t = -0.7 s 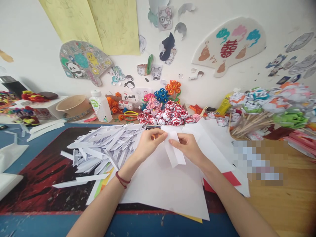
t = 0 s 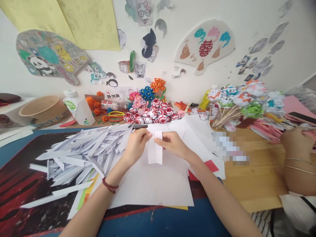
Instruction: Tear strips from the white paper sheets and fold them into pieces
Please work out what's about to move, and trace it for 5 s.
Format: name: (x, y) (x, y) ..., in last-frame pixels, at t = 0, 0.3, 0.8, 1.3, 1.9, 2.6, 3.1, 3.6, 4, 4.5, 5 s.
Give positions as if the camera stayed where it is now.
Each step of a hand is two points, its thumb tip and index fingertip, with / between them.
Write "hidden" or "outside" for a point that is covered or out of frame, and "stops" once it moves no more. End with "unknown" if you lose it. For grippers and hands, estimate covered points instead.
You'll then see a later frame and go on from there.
white paper strip: (155, 147) (150, 149) (153, 151) (155, 150) (157, 151) (159, 151) stops
left hand: (151, 134)/(149, 140) (154, 133)/(150, 143) (156, 135)/(151, 145) (156, 135)/(151, 144) (157, 136)/(152, 145) (157, 136)/(153, 144) (157, 137)/(153, 145) (158, 137)/(154, 145) (158, 137)/(153, 145) (158, 138)/(154, 145) (157, 136)/(153, 143)
right hand: (155, 139)/(155, 144) (217, 135)/(211, 127) (242, 154)/(237, 144) (243, 153)/(237, 143) (245, 153)/(239, 142) (257, 162)/(245, 150) (246, 153)/(235, 141) (237, 147)/(229, 134) (241, 148)/(233, 135) (249, 153)/(239, 138) (192, 132)/(188, 127)

